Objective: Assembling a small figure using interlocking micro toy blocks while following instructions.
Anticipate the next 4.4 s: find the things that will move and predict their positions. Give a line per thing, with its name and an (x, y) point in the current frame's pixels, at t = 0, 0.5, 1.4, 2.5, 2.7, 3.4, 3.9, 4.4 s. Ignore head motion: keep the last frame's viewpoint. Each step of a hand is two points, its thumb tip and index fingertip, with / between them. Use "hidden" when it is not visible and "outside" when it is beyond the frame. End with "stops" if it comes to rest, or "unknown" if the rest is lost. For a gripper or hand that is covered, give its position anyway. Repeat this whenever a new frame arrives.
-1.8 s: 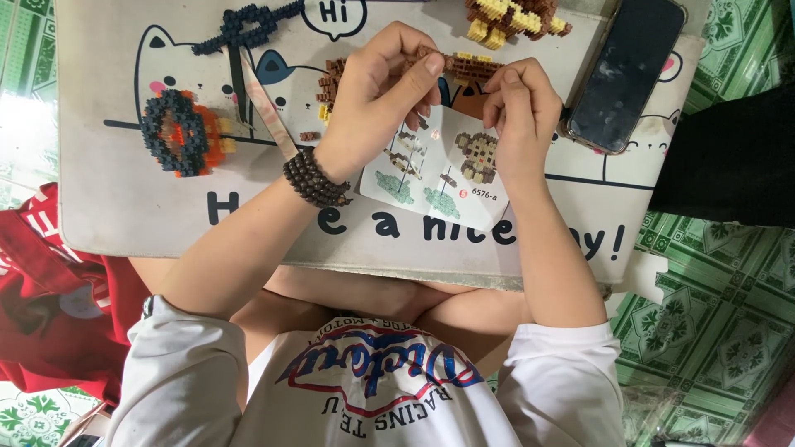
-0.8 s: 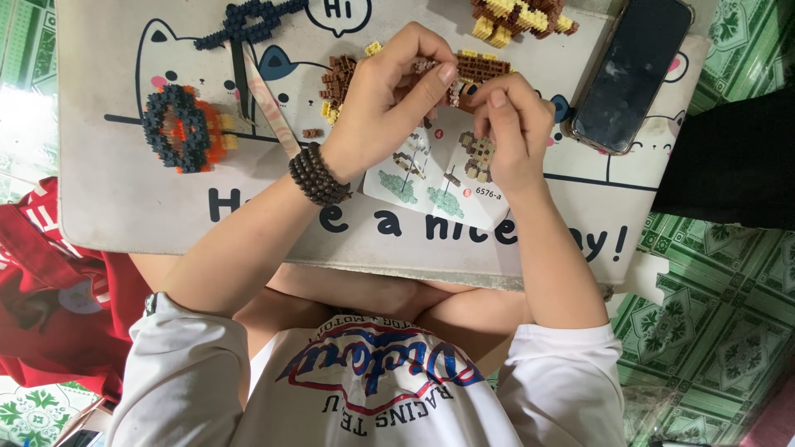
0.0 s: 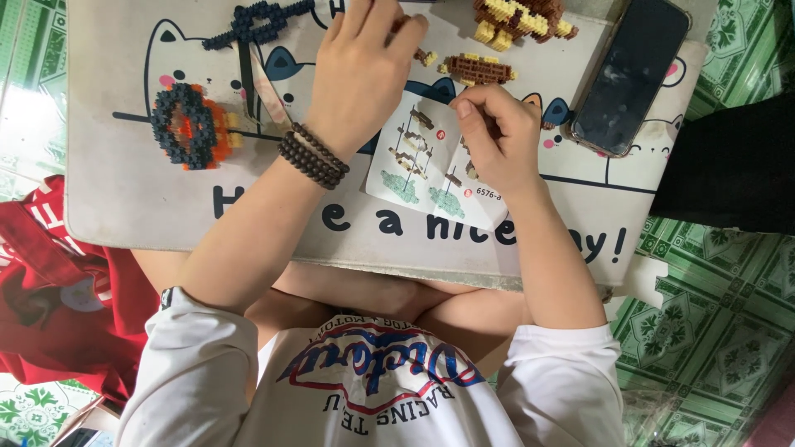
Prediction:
left hand: (387, 27)/(411, 29) (408, 29)/(417, 47) (453, 75)/(477, 60) (458, 80)/(457, 50) (458, 81)/(457, 51) (460, 81)/(455, 47) (459, 80)/(453, 41) (456, 78)/(451, 40)
right hand: (464, 102)/(455, 112) (471, 95)/(465, 106) (482, 86)/(489, 78) (475, 89)/(476, 80) (475, 88)/(478, 80) stops

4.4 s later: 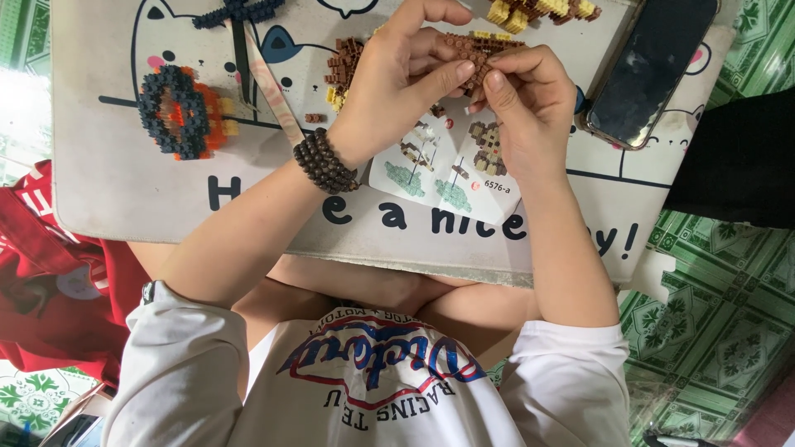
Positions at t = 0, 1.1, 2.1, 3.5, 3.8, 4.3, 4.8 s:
left hand: (469, 66)/(465, 23) (469, 64)/(462, 23) (469, 60)/(462, 20) (466, 65)/(451, 0) (467, 66)/(447, 4) (472, 75)/(450, 42) (474, 72)/(444, 40)

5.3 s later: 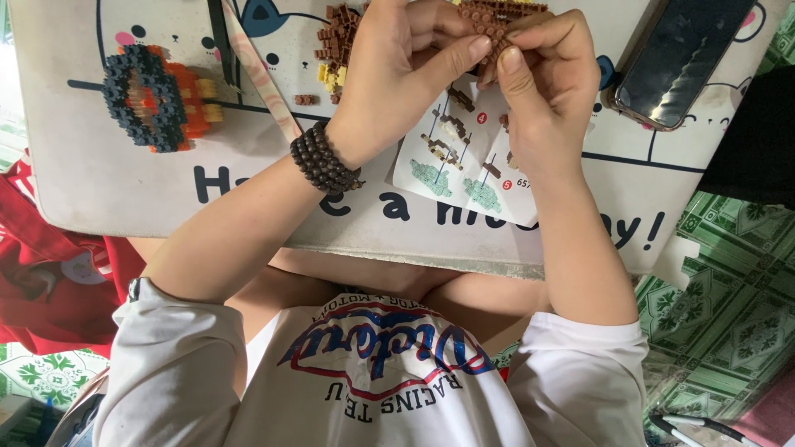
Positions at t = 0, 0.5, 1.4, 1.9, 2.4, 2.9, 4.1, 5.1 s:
left hand: (488, 41)/(460, 36) (485, 43)/(454, 25) (486, 42)/(469, 41) (486, 43)/(479, 49) (486, 41)/(480, 58) (485, 40)/(474, 49) (490, 53)/(471, 67) (493, 55)/(478, 13)

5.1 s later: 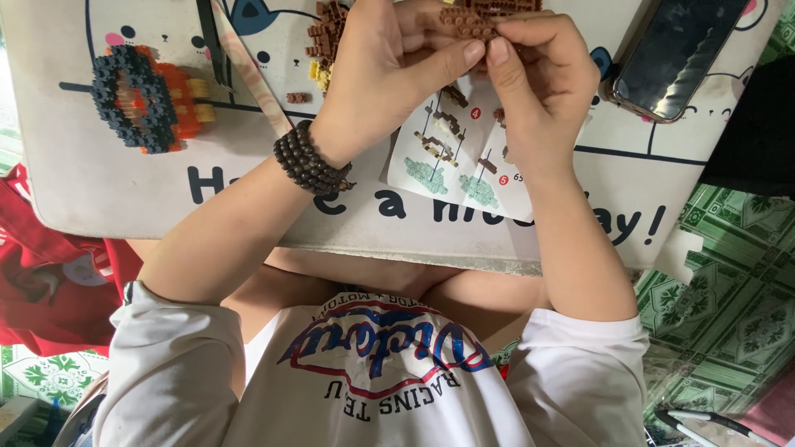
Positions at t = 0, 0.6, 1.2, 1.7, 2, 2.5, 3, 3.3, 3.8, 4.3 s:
brown micro-block assembly: (470, 24) (466, 31) (458, 34) (454, 40) (452, 24) (453, 45) (464, 40) (469, 30) (474, 42) (497, 28)
left hand: (481, 50)/(465, 8) (481, 49)/(464, 37) (464, 48)/outside (466, 57)/outside (458, 40)/outside (464, 69)/(471, 18) (452, 39)/(470, 15) (463, 44)/outside (359, 1)/outside outside
right hand: (497, 45)/(502, 33) (494, 47)/(498, 38) (537, 31)/(514, 44) (492, 107)/(494, 107) (484, 63)/(485, 62) (487, 67)/(469, 42) (478, 66)/(478, 30) (471, 59)/(485, 8) (469, 61)/(490, 50) (478, 47)/outside

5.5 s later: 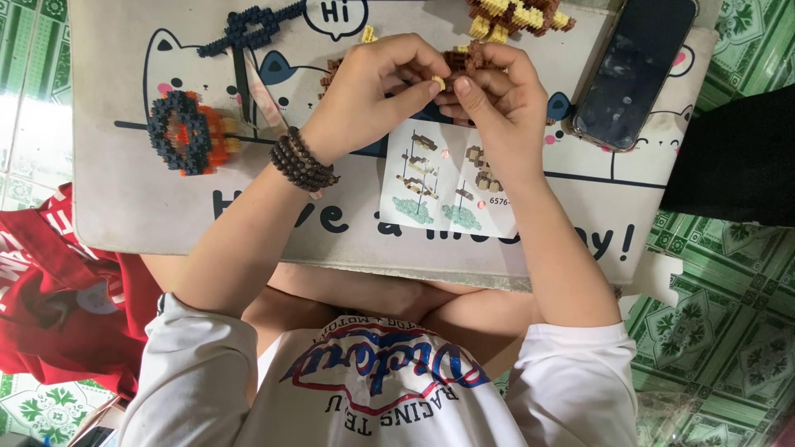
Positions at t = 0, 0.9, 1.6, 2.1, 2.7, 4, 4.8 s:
brown micro-block assembly: (467, 67) (464, 66) (458, 67) (456, 68) (454, 70) (457, 68) (449, 115)
small yellow block: (439, 83) (440, 88) (437, 89) (435, 89) (435, 94) (441, 91) (434, 130)
left hand: (435, 81)/(445, 79) (441, 91)/(436, 81) (436, 88)/(433, 80) (433, 89)/(430, 80) (436, 90)/(423, 89) (432, 88)/(426, 84) (374, 92)/(369, 99)
right hand: (461, 82)/(476, 54) (460, 84)/(463, 64) (458, 87)/(460, 60) (455, 91)/(459, 61) (456, 90)/(459, 63) (458, 89)/(461, 66) (443, 131)/(447, 113)

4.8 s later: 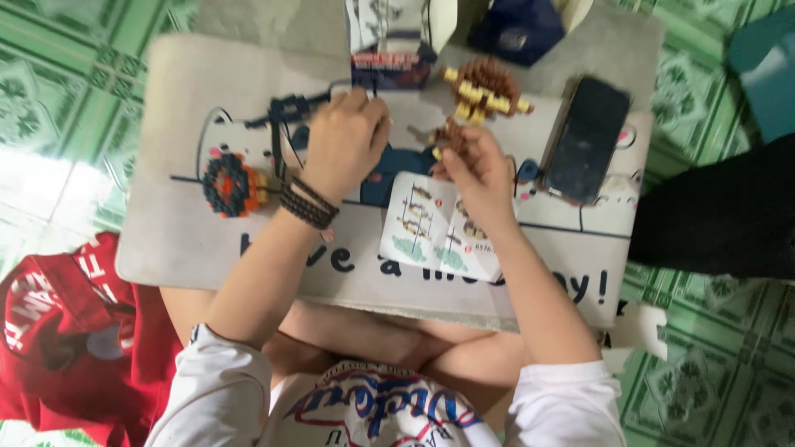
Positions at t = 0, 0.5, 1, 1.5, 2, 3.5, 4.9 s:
brown micro-block assembly: (452, 139) (453, 135) (462, 86) (464, 84) (478, 79) (472, 81) (471, 84)
small yellow block: hidden hidden (447, 104) (445, 105) hidden (463, 99) (462, 101)
left hand: (381, 117)/(376, 123) (414, 130)/(411, 128) (440, 102)/(446, 98) (440, 106)/(447, 100) (426, 87)/(433, 82) (461, 88)/(456, 94) (453, 79)/(446, 99)
right hand: (446, 154)/(451, 137) (447, 149)/(451, 133) (453, 105)/(467, 69) (459, 105)/(470, 73) (473, 97)/(487, 73) (476, 96)/(484, 62) (475, 99)/(485, 66)

